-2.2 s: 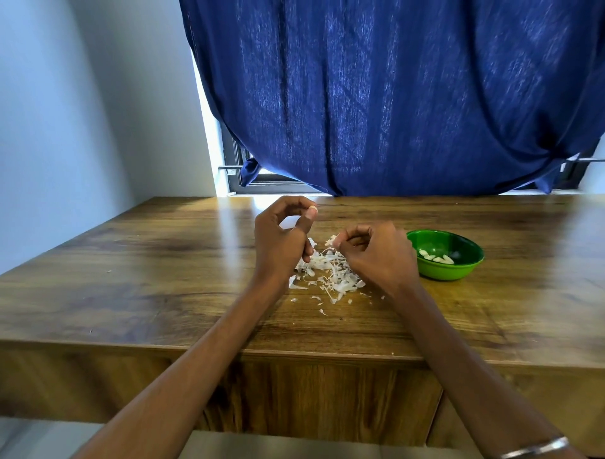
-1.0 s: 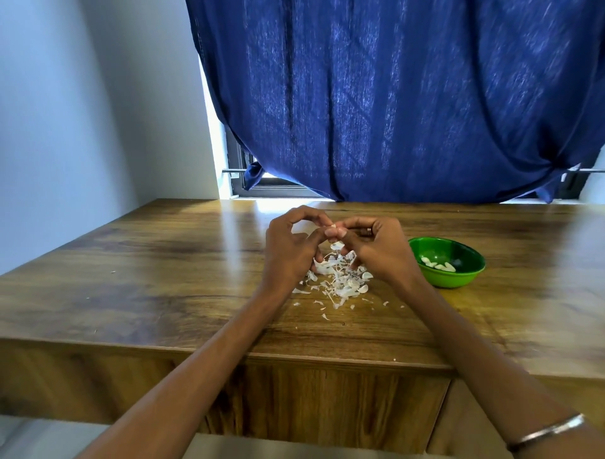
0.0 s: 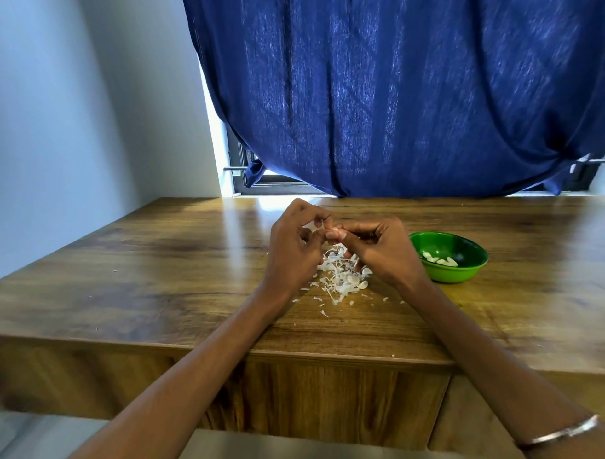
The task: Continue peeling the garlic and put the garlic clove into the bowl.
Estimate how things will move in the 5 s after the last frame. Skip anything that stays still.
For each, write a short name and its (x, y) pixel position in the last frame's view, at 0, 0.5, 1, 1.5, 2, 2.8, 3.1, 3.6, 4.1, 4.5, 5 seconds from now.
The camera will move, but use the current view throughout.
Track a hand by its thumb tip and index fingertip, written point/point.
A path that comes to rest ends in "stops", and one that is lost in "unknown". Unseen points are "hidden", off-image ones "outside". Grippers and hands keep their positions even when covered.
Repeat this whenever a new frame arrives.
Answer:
small garlic clove: (335, 230) (334, 226) (335, 220) (339, 222) (338, 220) (339, 222) (337, 224) (340, 222) (347, 215) (347, 219) (341, 222)
left hand: (338, 226)/(332, 228) (328, 224)/(332, 223) (328, 220)/(320, 216) (337, 218)/(333, 215) (335, 219)/(331, 217) (332, 221)/(332, 222) stops
right hand: (334, 234)/(330, 226) (333, 230)/(331, 221) (337, 224)/(337, 218) (341, 223)/(341, 218) (341, 221)/(340, 209) (342, 225)/(341, 216) (340, 226)/(340, 221) (342, 226)/(344, 222) (349, 219)/(350, 214) (349, 225)/(345, 213) (343, 228)/(342, 214)

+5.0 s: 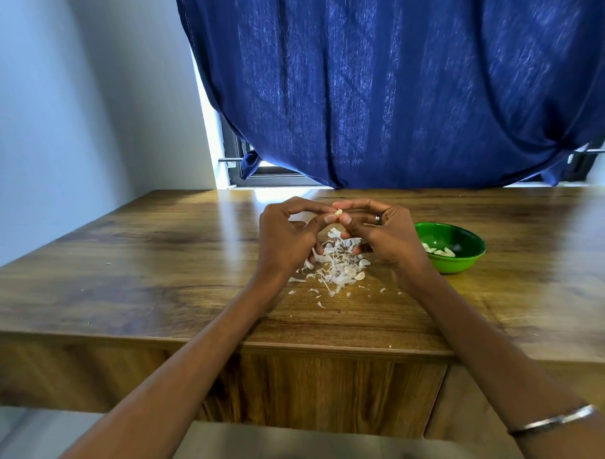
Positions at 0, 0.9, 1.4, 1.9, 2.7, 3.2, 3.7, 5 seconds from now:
left hand: (332, 214)/(329, 214) (337, 213)/(333, 212) (339, 219)/(334, 221) (339, 221)/(334, 223) (337, 211)/(331, 217) (331, 211)/(327, 213) (335, 226)/(325, 218) (291, 230)/(313, 211)
right hand: (340, 219)/(339, 204) (341, 215)/(344, 208) (341, 221)/(341, 213) (341, 223)/(342, 216) (338, 217)/(338, 211) (345, 214)/(342, 201) (349, 214)/(346, 206) (423, 212)/(409, 210)

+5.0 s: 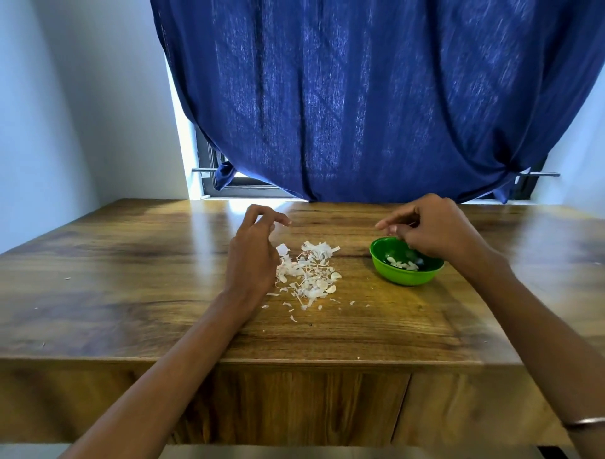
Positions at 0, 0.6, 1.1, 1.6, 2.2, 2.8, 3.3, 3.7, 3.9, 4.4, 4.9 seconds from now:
small garlic clove: hidden hidden (286, 274) (308, 237) (307, 244) (296, 239) (298, 242) (299, 239) (298, 239) (304, 233) (307, 231)
left hand: (265, 244)/(287, 226) (241, 229)/(255, 226) (265, 223)/(273, 236) (301, 240)/(303, 234) (292, 242)/(302, 236) (297, 237)/(300, 237) (293, 243)/(304, 243) (289, 241)/(304, 238) (287, 241)/(301, 237) (298, 230)/(297, 231) (306, 230)/(290, 220)
right hand: (389, 228)/(377, 226) (274, 276)/(275, 272) (286, 278)/(286, 272) (310, 236)/(307, 231) (309, 243)/(305, 240) (299, 243)/(298, 242) (302, 245)/(300, 248) (304, 243)/(300, 246) (301, 246)/(298, 250) (305, 240)/(306, 235) (309, 235)/(309, 232)

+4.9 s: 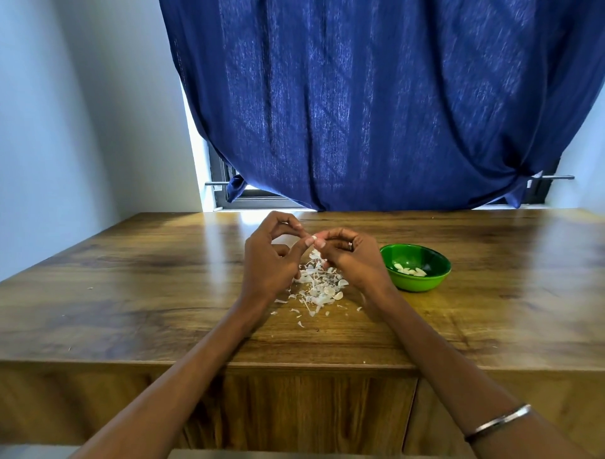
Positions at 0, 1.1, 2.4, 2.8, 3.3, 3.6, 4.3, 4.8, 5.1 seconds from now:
left hand: (312, 238)/(297, 229) (308, 234)/(291, 229) (304, 236)/(294, 227) (306, 236)/(309, 230) (306, 234)/(305, 234) stops

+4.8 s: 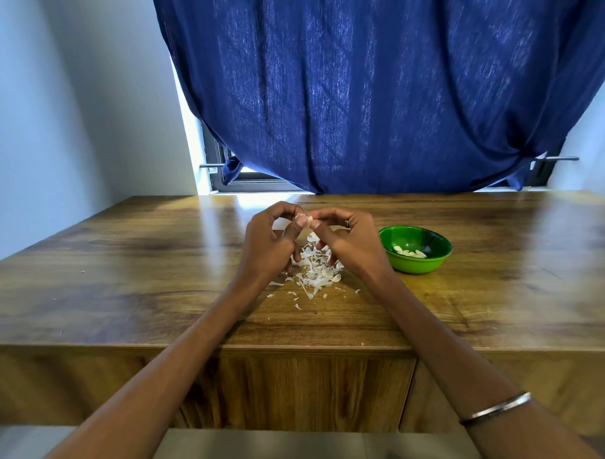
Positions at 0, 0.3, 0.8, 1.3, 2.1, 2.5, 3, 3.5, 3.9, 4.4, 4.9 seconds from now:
small garlic clove: (309, 220) (309, 217) (313, 214) (319, 213) (325, 211) (323, 213) (311, 222) (308, 224) (306, 223) (308, 221) (308, 218)
left hand: (302, 217)/(304, 218) (303, 216)/(303, 217) (305, 216)/(307, 216) (304, 214)/(302, 213) (314, 226)/(307, 224) (298, 214)/(301, 223) (314, 225)/(307, 218) (310, 224)/(303, 221) (309, 223)/(293, 227) (304, 224)/(294, 226) (310, 221)/(300, 217)
right hand: (310, 221)/(309, 215) (312, 220)/(310, 216) (316, 218)/(316, 212) (323, 215)/(320, 208) (328, 212)/(328, 207) (324, 214)/(326, 208) (315, 224)/(317, 220) (312, 227)/(310, 218) (309, 224)/(309, 222) (311, 224)/(310, 223) (309, 225)/(308, 218)

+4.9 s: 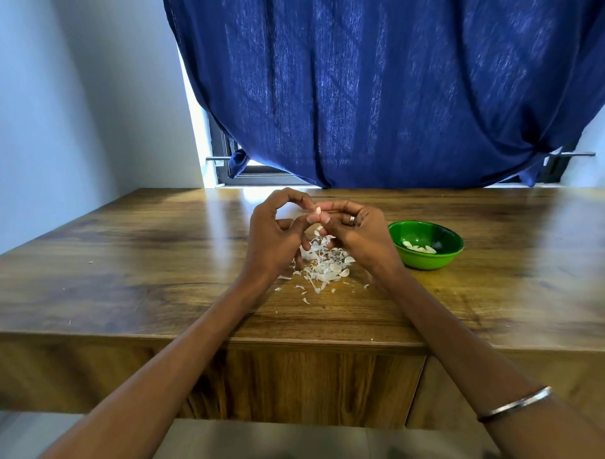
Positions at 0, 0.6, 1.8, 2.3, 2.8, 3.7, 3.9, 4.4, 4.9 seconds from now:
left hand: (319, 214)/(309, 210) (322, 217)/(311, 216) (320, 211)/(312, 213) (308, 214)/(313, 216) (308, 215)/(314, 218) (318, 213)/(321, 217) (316, 220)/(319, 223) (317, 221)/(309, 224) (319, 210)/(316, 214)
right hand: (319, 218)/(318, 211) (319, 220)/(317, 214) (317, 215)/(320, 215) (317, 221)/(324, 225) (317, 217)/(320, 215) (318, 219)/(324, 210) (316, 221)/(322, 216) (316, 226)/(317, 220) (321, 214)/(325, 205)

